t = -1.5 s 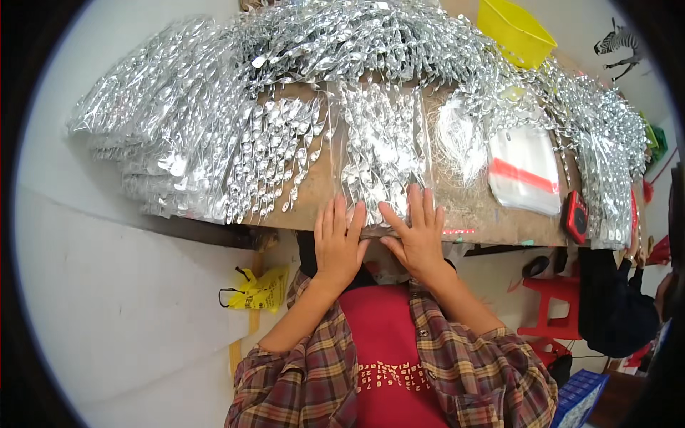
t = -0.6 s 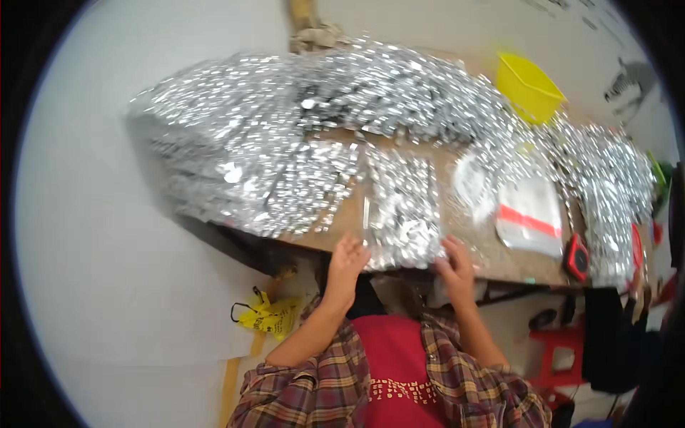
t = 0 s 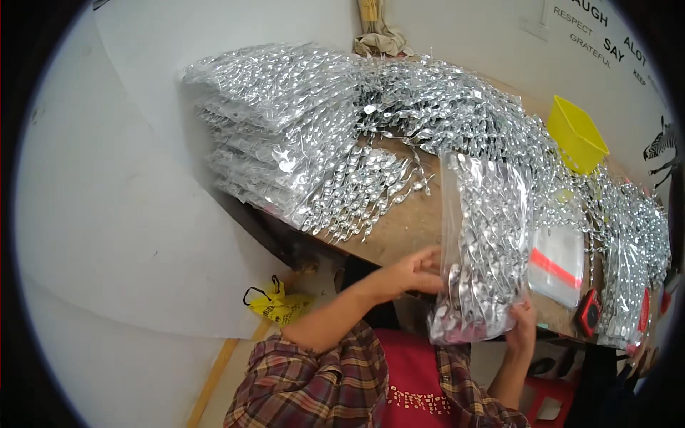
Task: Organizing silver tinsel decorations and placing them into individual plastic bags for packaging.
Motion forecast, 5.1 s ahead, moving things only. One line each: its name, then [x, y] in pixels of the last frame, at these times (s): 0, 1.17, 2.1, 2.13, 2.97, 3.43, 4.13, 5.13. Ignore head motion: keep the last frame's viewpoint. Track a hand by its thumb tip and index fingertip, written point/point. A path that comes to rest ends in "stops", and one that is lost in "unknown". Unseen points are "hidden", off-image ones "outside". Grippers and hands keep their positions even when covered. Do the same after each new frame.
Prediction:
clear bag filled with silver spirals: [484, 248] [222, 55] [238, 63] stops
bunch of silver spiral strips: [359, 193] [359, 193] [359, 193] [359, 193] [372, 190] [373, 194] [408, 223] [412, 226]
silver spiral strip: [417, 167] [417, 167] [417, 167] [417, 167] [431, 158] [433, 163] stops
left hand: [441, 281]/[452, 263] [267, 45]/[239, 45] [359, 205]/[357, 185] [358, 204]/[355, 183] [355, 198]/[345, 176] [357, 202]/[346, 180] [396, 237]/[385, 208] [385, 233]/[385, 213]
right hand: [511, 306]/[509, 285] [537, 298]/[534, 290] [463, 272]/[459, 265] [455, 268]/[451, 261] [453, 184]/[450, 179] [406, 215]/[398, 198] [434, 255]/[426, 233] [437, 267]/[430, 257]

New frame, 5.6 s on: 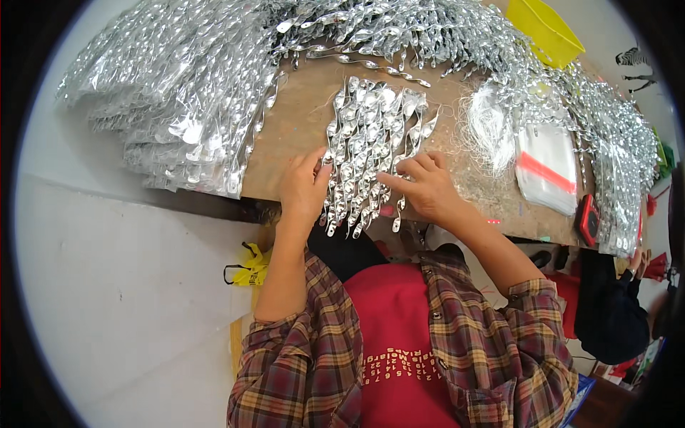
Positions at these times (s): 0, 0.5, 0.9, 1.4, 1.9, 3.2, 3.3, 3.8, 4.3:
bunch of silver spiral strips: [369, 150] [370, 150] [374, 152] [377, 150] [381, 151] stops
right hand: [403, 189]/[387, 177] [404, 188]/[391, 179] [400, 179]/[388, 175] [401, 172]/[388, 168] [402, 175]/[389, 172] [385, 172]/[368, 173] [389, 170]/[373, 171] [389, 168]/[370, 164] [383, 167]/[362, 162]

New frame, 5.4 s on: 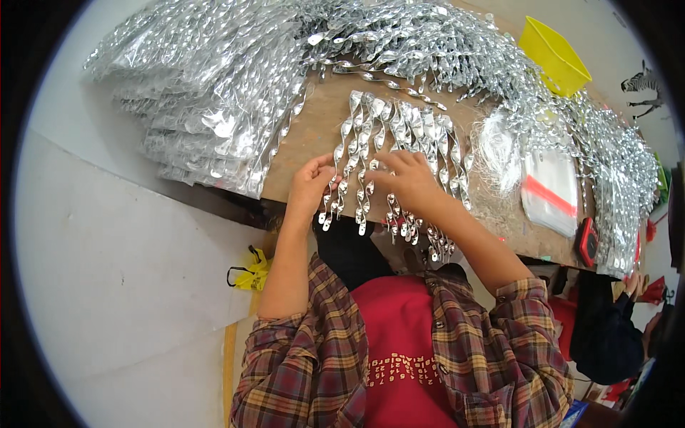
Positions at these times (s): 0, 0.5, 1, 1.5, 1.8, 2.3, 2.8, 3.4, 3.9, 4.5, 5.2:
bunch of silver spiral strips: [394, 166] [408, 170] [416, 164] [422, 168] [425, 187] [431, 189] [430, 188] [414, 181] stops
left hand: [333, 171]/[332, 160] [387, 192]/[388, 169] [397, 167]/[388, 142] [410, 170]/[402, 145] [413, 193]/[407, 167] [433, 199]/[440, 169] [446, 204]/[458, 180] [399, 194]/[391, 162] [390, 189]/[386, 157] [388, 185]/[385, 161] [383, 187]/[384, 167]
right hand: [395, 182]/[375, 174] [430, 196]/[447, 167] [423, 184]/[440, 154] [426, 193]/[438, 162] [427, 218]/[438, 188] [447, 289]/[434, 283] [421, 309]/[403, 278] [416, 200]/[430, 168] [506, 147]/[505, 137] [458, 191]/[454, 179] [510, 103]/[520, 93]

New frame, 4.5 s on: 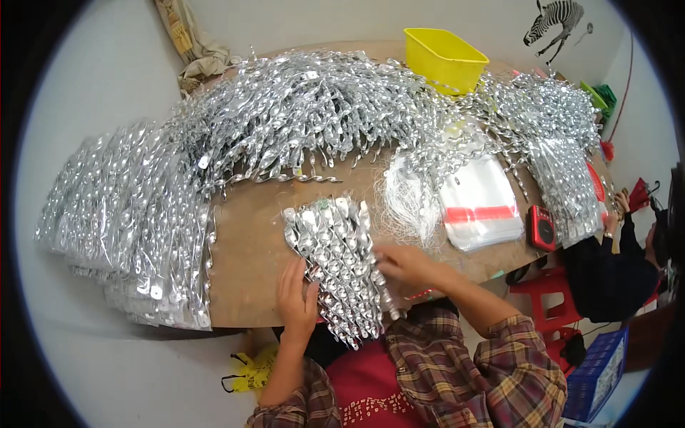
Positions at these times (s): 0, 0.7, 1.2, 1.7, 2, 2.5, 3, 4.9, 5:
silver spiral strip: hidden hidden [448, 128] [302, 243] [297, 296] [357, 287] [358, 216] [359, 230] [359, 230]
silver spiral strip: hidden hidden hidden hidden hidden [451, 142] [446, 221] [369, 274] [368, 274]
left hand: [309, 284]/[299, 263] [305, 288]/[299, 270] [305, 284]/[298, 267] [326, 244]/[338, 233] [276, 268]/[283, 259] [382, 304]/[387, 283] [362, 238]/[349, 218] [379, 280]/[376, 282] [379, 281]/[377, 282]
right hand: [378, 261]/[372, 249] [412, 133]/[419, 117] [448, 137]/[450, 131] [367, 269]/[357, 245] [432, 151]/[438, 136] [455, 154]/[451, 144] [455, 259]/[451, 238] [392, 280]/[392, 277] [392, 280]/[392, 277]

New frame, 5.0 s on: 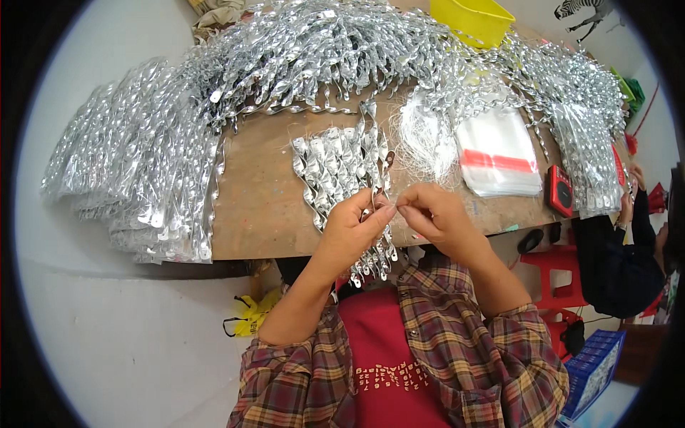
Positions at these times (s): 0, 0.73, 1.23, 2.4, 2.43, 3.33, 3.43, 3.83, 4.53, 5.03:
silver spiral strip: [380, 200] [367, 203] [293, 214] [378, 208] [378, 208] [343, 203] [346, 206] [352, 210] [373, 209] [376, 207]
thin white string: [395, 205] [402, 186] [373, 265] [398, 195] [398, 195] [386, 213] [384, 210] [383, 218] [390, 196] [392, 188]
left hand: [391, 209]/[388, 211] [371, 200]/[384, 190] [206, 189]/[209, 166] [386, 234]/[381, 193] [385, 235]/[380, 193] [370, 212]/[373, 209] [371, 214]/[375, 213] [375, 218]/[377, 217] [391, 230]/[394, 205] [392, 232]/[392, 197]
right hand: [405, 210]/[405, 206] [417, 198]/[414, 197] [377, 268]/[378, 267] [408, 204]/[413, 207] [408, 204]/[413, 207] [402, 220]/[404, 216] [402, 211]/[402, 203] [391, 219]/[386, 212] [401, 200]/[404, 203] [402, 195]/[407, 195]

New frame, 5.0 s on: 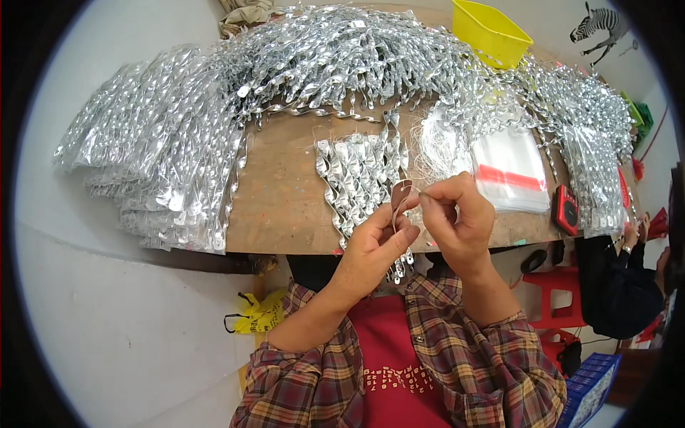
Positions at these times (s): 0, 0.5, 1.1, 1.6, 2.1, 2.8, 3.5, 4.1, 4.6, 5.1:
silver spiral strip: [399, 209] [399, 208] [405, 213] [412, 226] [412, 224] [403, 212] [386, 211] [373, 238] [364, 261] [380, 244]
thin white string: [417, 192] [407, 197] [415, 196] [416, 212] [412, 212] [411, 198] [418, 189] [426, 193] [421, 208] [404, 218]
left hand: [414, 233]/[415, 201] [415, 232]/[415, 203] [415, 241]/[413, 206] [399, 229]/[407, 214] [402, 227]/[405, 219] [405, 219]/[403, 201] [391, 221]/[397, 198] [369, 248]/[377, 227] [361, 267]/[375, 253] [380, 262]/[393, 241]
right hand: [426, 199]/[432, 199] [422, 205]/[421, 205] [421, 199]/[422, 197] [431, 211]/[420, 210] [421, 214]/[413, 213] [419, 199]/[416, 198] [436, 182]/[431, 182] [451, 173]/[447, 174] [442, 187]/[437, 185] [418, 204]/[413, 204]

